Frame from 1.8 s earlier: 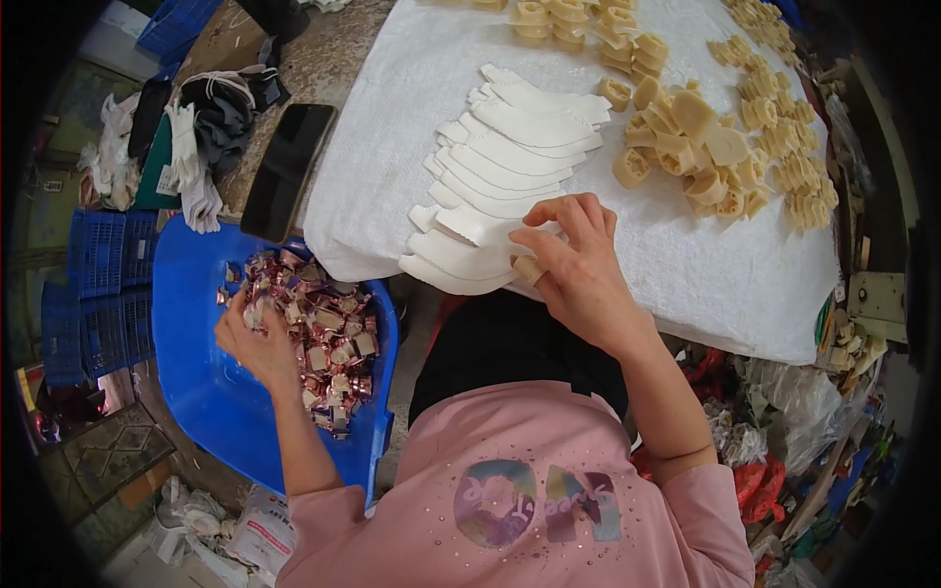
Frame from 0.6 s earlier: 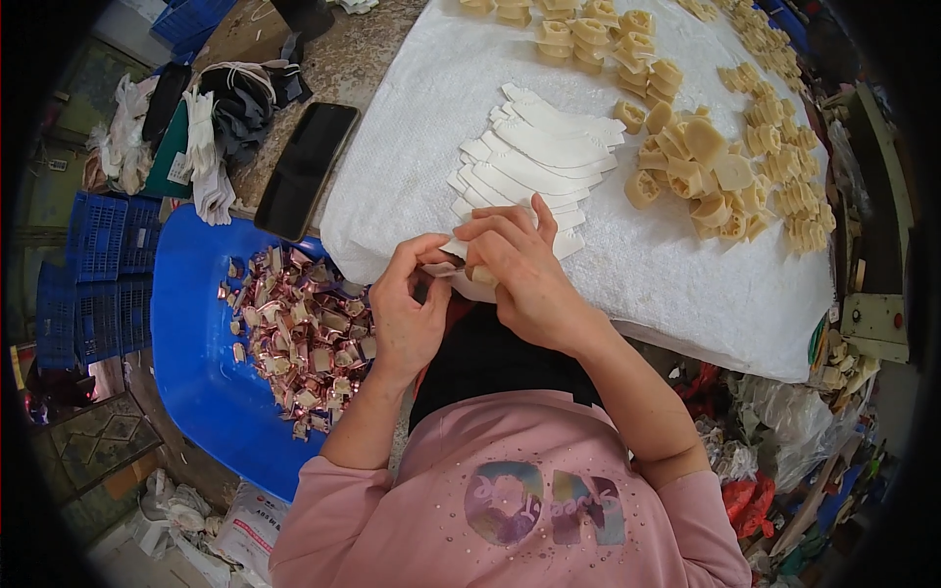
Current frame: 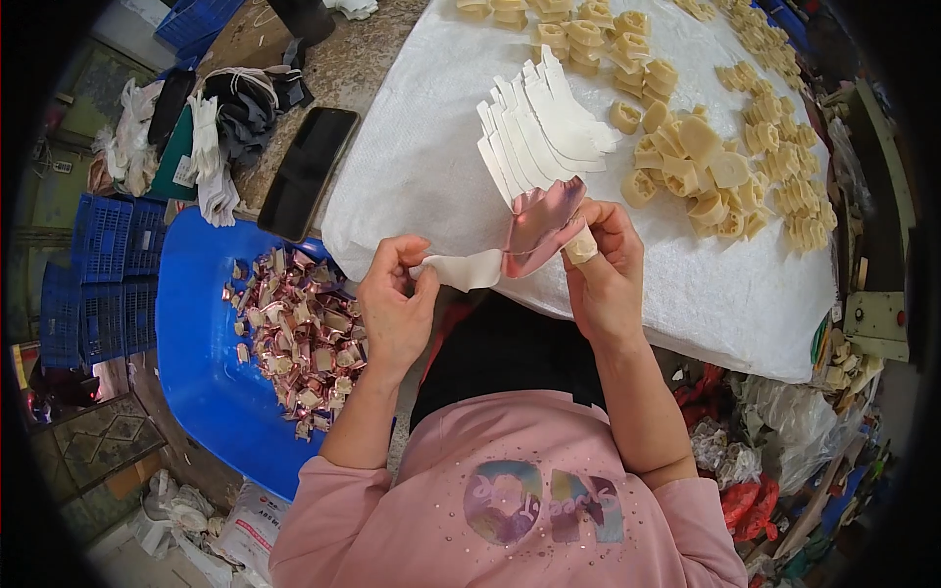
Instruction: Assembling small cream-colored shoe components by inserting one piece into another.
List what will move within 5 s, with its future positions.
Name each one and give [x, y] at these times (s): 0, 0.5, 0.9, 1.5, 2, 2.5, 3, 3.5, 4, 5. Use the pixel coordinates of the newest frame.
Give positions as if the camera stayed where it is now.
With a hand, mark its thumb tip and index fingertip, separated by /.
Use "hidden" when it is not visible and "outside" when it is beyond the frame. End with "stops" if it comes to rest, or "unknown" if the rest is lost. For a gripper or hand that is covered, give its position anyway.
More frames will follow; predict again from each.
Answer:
fanned stack of white-backed pink strips: [541, 154] [584, 175] [518, 168] [525, 185] stops
curved pink foil strip with white back: [463, 270] [423, 264] [352, 239] [563, 271] [609, 270] [601, 267] [603, 277] [609, 282] [606, 286] [608, 303]
cream plastic shoe heel: hidden hidden hidden hidden hidden [661, 261] [680, 298] [640, 323] [629, 318] [622, 304]
left hand: [431, 267]/[424, 243] [383, 271]/[385, 256] [317, 263]/[309, 238] [520, 263]/[528, 215] [585, 243]/[608, 236] [571, 261]/[598, 241] [576, 262]/[596, 256] [591, 284]/[618, 275] [599, 290]/[624, 279] [603, 306]/[609, 289]
right hand: [567, 233]/[573, 227] [660, 187]/[662, 183] [502, 246]/[494, 231] [599, 263]/[614, 228] [698, 217]/[716, 203] [673, 286]/[674, 247] [670, 308]/[686, 286] [634, 328]/[672, 318] [630, 323]/[660, 310] [623, 338]/[633, 338]

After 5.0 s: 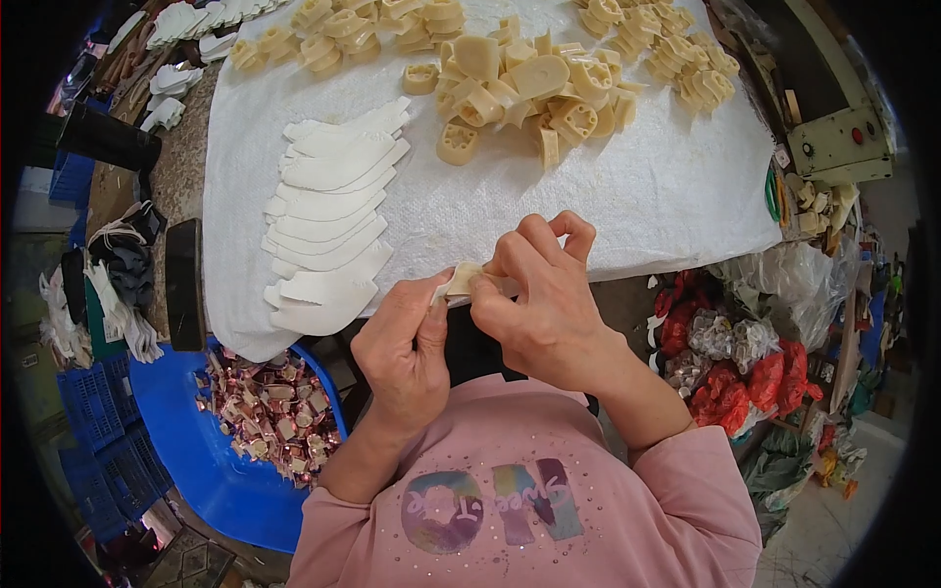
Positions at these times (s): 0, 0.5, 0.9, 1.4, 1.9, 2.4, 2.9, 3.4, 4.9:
curved pink foil strip with white back: [444, 290] [460, 289] [453, 275] [445, 258] [517, 292] [499, 298] [495, 306] [468, 289] [465, 279]
cream plastic shoe heel: [466, 281] [475, 293] [471, 308] [426, 283] [503, 314] [487, 295] [486, 321] [489, 295] [475, 304]
left hand: [439, 296]/[444, 272] [450, 302]/[455, 267] [479, 304]/[463, 299] [429, 304]/[426, 298] [482, 330]/[491, 321] [476, 310]/[470, 306] [483, 326]/[482, 329] [483, 293]/[474, 283] [467, 304]/[466, 245]
right hand: [493, 311]/[494, 311] [497, 300]/[486, 295] [492, 328]/[478, 321] [484, 310]/[490, 282] [557, 301]/[526, 287] [514, 289]/[495, 276] [497, 313]/[485, 275] [503, 285]/[495, 270] [477, 312]/[480, 265]

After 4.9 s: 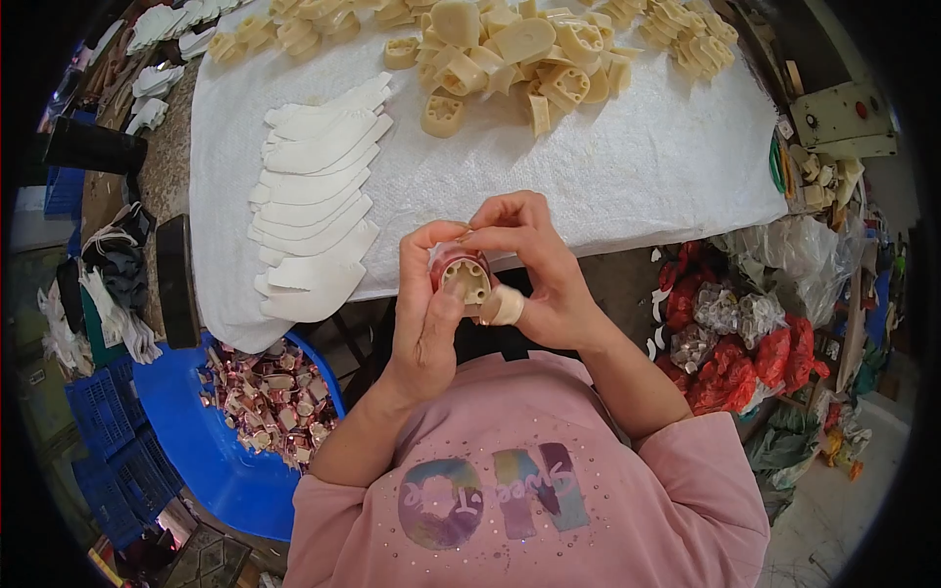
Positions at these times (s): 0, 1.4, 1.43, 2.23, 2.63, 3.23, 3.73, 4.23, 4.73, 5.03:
curved pink foil strip with white back: [453, 256] [445, 270] [448, 270] [448, 250] [458, 244] [482, 305] [484, 261] [490, 234] [469, 223] [487, 254]
cream plastic shoe heel: [465, 282] [467, 280] [471, 284] [461, 271] [461, 253] [497, 288] [498, 284] [487, 267] [462, 255] [492, 262]
left hand: [455, 283]/[453, 220] [483, 304]/[453, 215] [484, 306]/[455, 218] [450, 267]/[442, 206] [507, 335]/[426, 200] [474, 299]/[483, 246] [506, 296]/[473, 262] [509, 272]/[467, 256] [492, 265]/[450, 239] [500, 293]/[487, 266]
right hand: [467, 291]/[467, 240] [478, 242]/[440, 245] [476, 244]/[442, 251] [491, 230]/[444, 234] [461, 265]/[474, 243] [508, 247]/[515, 256] [518, 249]/[496, 257] [521, 232]/[482, 228] [530, 227]/[484, 206] [513, 258]/[485, 239]

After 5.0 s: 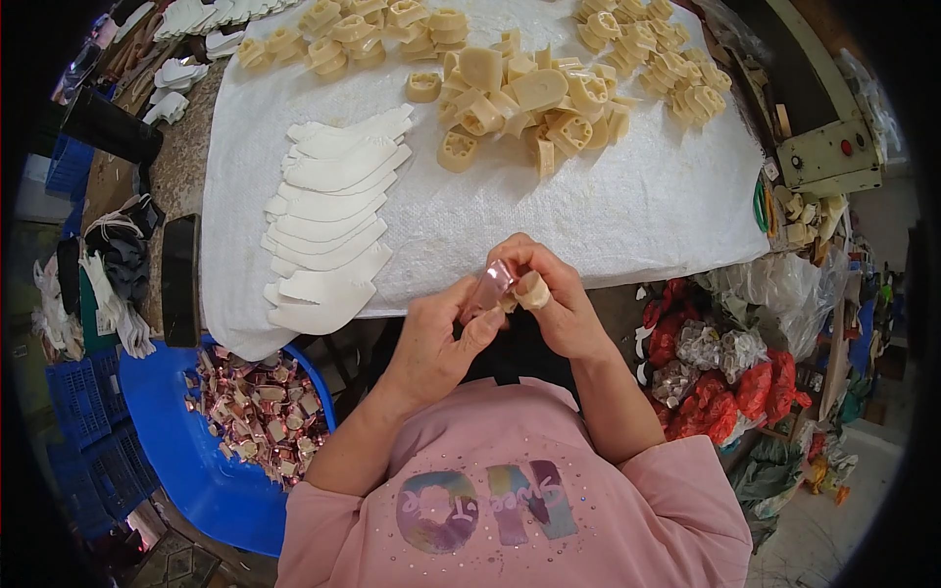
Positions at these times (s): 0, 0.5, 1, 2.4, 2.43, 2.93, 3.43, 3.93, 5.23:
curved pink foil strip with white back: [493, 282] [485, 277] [474, 302] hidden hidden hidden hidden hidden hidden
curved pink foil strip with white back: hidden hidden hidden [298, 328] [298, 328] [302, 310] stops
left hand: [502, 318]/[490, 294] [480, 309]/[469, 288] [472, 319]/[474, 316] [229, 423]/[219, 411] [230, 412]/[220, 400] [294, 325]/[285, 312] [304, 323]/[289, 305] [301, 318]/[296, 305] [299, 314]/[304, 310]
right hand: [518, 286]/[492, 268] [499, 251]/[486, 255] [486, 260]/[472, 275] [354, 337]/[341, 321] [352, 337]/[340, 322] [354, 310]/[346, 305] [338, 323]/[333, 310] [324, 314]/[318, 304] [335, 316]/[319, 300]

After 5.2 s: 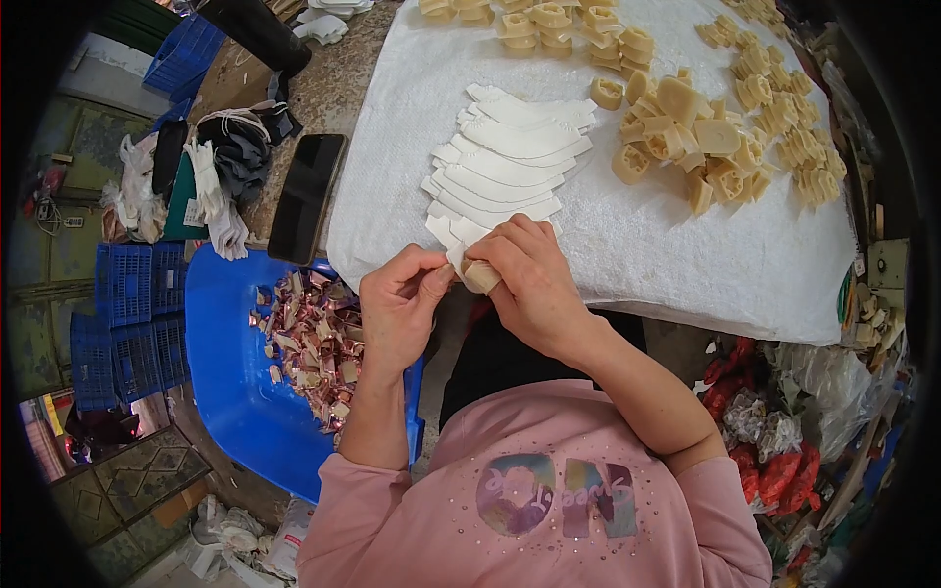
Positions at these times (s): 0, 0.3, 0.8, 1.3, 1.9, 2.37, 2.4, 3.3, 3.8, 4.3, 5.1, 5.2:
curved pink foil strip with white back: [456, 263] [458, 269] [541, 239] [640, 239] [571, 235] [577, 239] [575, 241] [602, 254] [609, 266] [619, 263] [630, 288] [630, 286]
cream plastic shoe heel: [701, 196] [701, 196] [701, 196] [701, 196] [701, 196] [661, 242] [660, 239] [656, 293] [652, 297] [647, 272] [648, 294] [645, 297]
left hand: [449, 266]/[452, 264] [451, 266]/[450, 267] [403, 260]/[404, 265] [433, 275]/[416, 245] [565, 235]/[588, 224] [563, 237]/[583, 225] [563, 240]/[580, 226] [593, 264]/[624, 248] [605, 276]/[629, 253] [595, 267]/[600, 254] [618, 292]/[621, 271] [623, 298]/[623, 279]
right hand: [480, 279]/[473, 258] [481, 282]/[472, 265] [588, 235]/[580, 224] [651, 261]/[659, 236] [682, 222]/[707, 204] [654, 266]/[663, 240] [653, 267]/[661, 239] [640, 295]/[671, 277] [639, 294]/[672, 282] [645, 298]/[656, 280] [632, 310]/[640, 295] [632, 315]/[641, 300]

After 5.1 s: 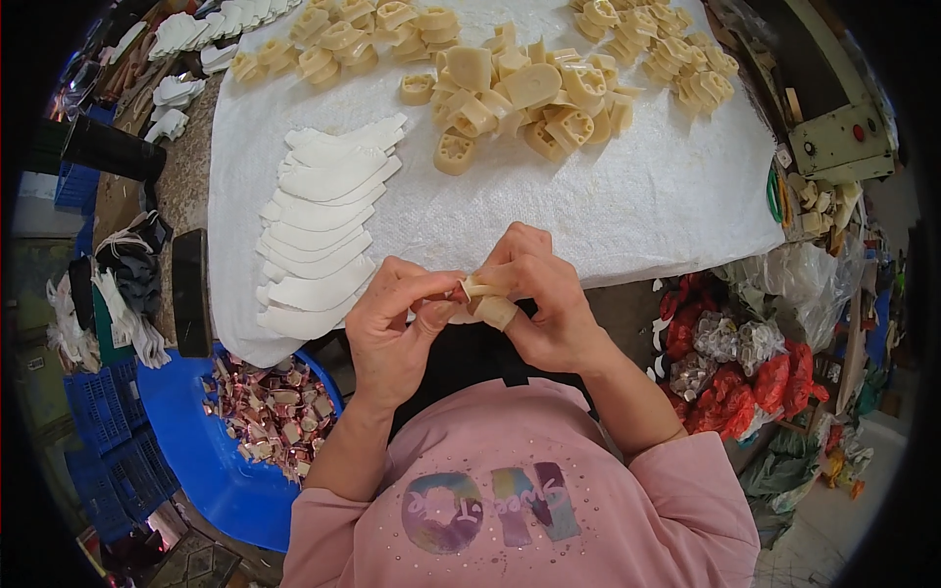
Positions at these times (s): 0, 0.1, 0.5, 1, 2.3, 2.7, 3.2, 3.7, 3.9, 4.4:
curved pink foil strip with white back: [459, 294] [460, 291] [459, 273] [458, 248] [484, 315] [464, 277] [454, 287] [458, 298] [462, 286] [462, 282]
cream plastic shoe heel: [479, 294] [477, 299] [474, 309] [419, 284] [474, 330] [456, 300] [474, 301] [475, 295] [484, 283] [470, 311]
left hand: [453, 301]/[454, 276] [462, 304]/[458, 283] [480, 305]/[463, 309] [423, 300]/[415, 300] [472, 329]/[465, 337] [455, 299]/[447, 288] [467, 292]/[461, 287] [477, 315]/[476, 306] [471, 337]/[466, 278] [446, 297]/[464, 245]
right hand: [488, 308]/[480, 294] [491, 313]/[484, 299] [492, 328]/[480, 319] [490, 311]/[484, 286] [485, 322]/[469, 283] [494, 276]/[471, 246] [478, 286]/[481, 272] [494, 291]/[474, 245] [492, 312]/[484, 234] [481, 284]/[468, 255]

